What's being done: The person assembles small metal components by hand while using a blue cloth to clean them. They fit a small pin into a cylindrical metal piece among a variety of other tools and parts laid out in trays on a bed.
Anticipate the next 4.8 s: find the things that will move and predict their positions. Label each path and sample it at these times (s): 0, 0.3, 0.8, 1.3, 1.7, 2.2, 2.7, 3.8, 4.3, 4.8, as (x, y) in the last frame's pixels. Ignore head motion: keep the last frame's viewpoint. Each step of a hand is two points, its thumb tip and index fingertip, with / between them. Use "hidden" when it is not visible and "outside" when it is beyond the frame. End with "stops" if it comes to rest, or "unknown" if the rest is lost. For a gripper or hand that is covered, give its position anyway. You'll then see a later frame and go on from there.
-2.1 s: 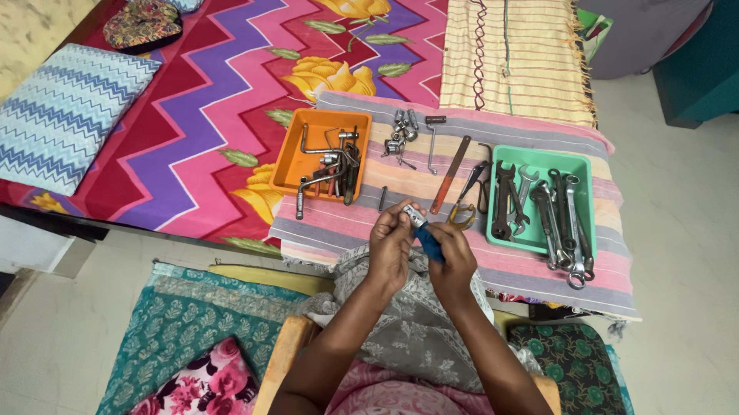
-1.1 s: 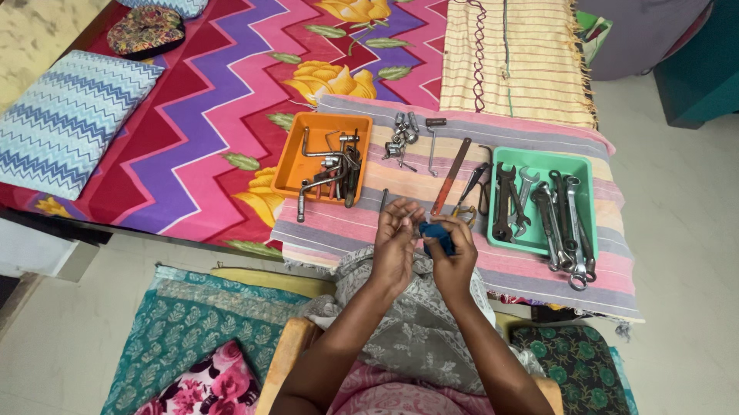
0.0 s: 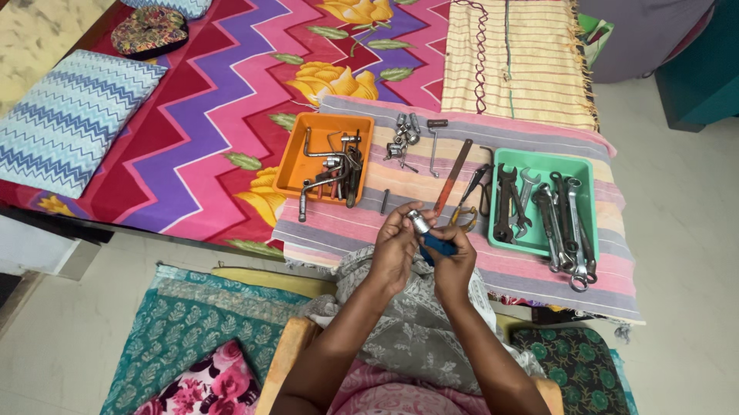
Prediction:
blue cloth: (436, 246) (436, 247) (436, 246) (433, 250) (436, 250) (434, 252) (436, 250) (432, 254) (412, 235) (420, 227)
silver cylindrical socket: (418, 221) (421, 221) (423, 220) (423, 222) (425, 221) (427, 223) (415, 215) (414, 232) (391, 219) (340, 167)
left hand: (410, 217)/(421, 204) (418, 219)/(419, 198) (418, 217)/(416, 194) (413, 214)/(423, 203) (420, 220)/(425, 202) (417, 215)/(427, 212) (404, 209)/(420, 209) (416, 239)/(412, 228) (395, 225)/(388, 221) (341, 165)/(334, 168)
right hand: (424, 240)/(434, 237) (423, 240)/(436, 238) (424, 240)/(435, 237) (423, 242)/(437, 240) (425, 242)/(439, 239) (431, 246)/(437, 241) (429, 238)/(436, 228) (425, 229)/(423, 219) (412, 227)/(406, 214) (426, 203)/(427, 200)

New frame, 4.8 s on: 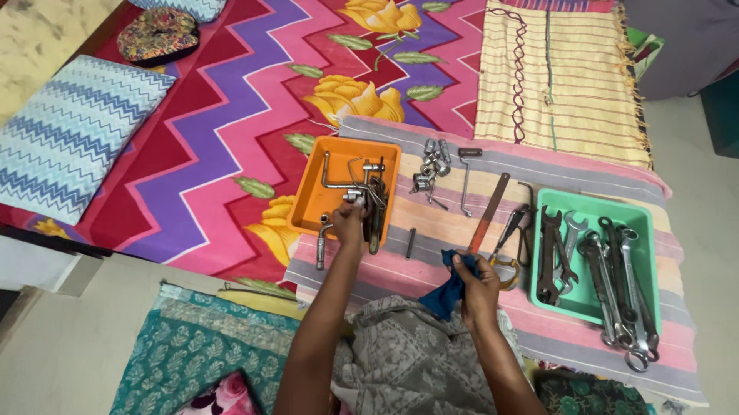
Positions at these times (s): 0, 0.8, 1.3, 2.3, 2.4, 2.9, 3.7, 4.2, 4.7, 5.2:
blue cloth: (449, 286) (473, 278) (495, 290) (493, 320) (502, 324) (512, 327) (469, 351) (446, 360) (491, 338) (480, 346)
small silver open-end wrench: hidden (424, 203) (423, 201) (504, 293) (504, 307) (500, 339) (468, 326) (444, 302) (443, 305) (469, 339)
left hand: (359, 199)/(350, 202) (425, 208)/(423, 206) (428, 207)/(422, 209) (484, 325)/(482, 321) (488, 336)/(486, 333) (498, 360)/(491, 352) (452, 342)/(458, 336) (444, 301)/(454, 302) (445, 303)/(450, 305) (467, 338)/(468, 336)
right hand: (457, 258)/(458, 253) (483, 252)/(481, 247) (501, 261)/(502, 258) (507, 297)/(513, 276) (518, 295)/(526, 272) (520, 307)/(519, 292) (485, 326)/(473, 319) (444, 332)/(438, 329) (501, 312)/(501, 295) (485, 332)/(487, 307)

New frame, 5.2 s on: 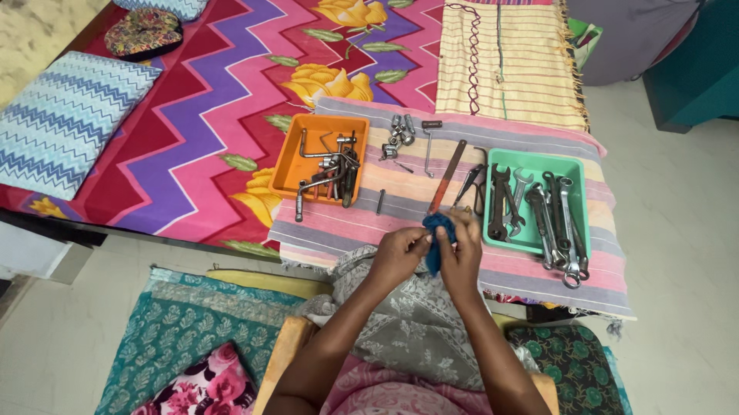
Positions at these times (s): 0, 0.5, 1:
right hand: (439, 227)/(441, 211) (447, 218)/(435, 228) (442, 230)/(432, 221)

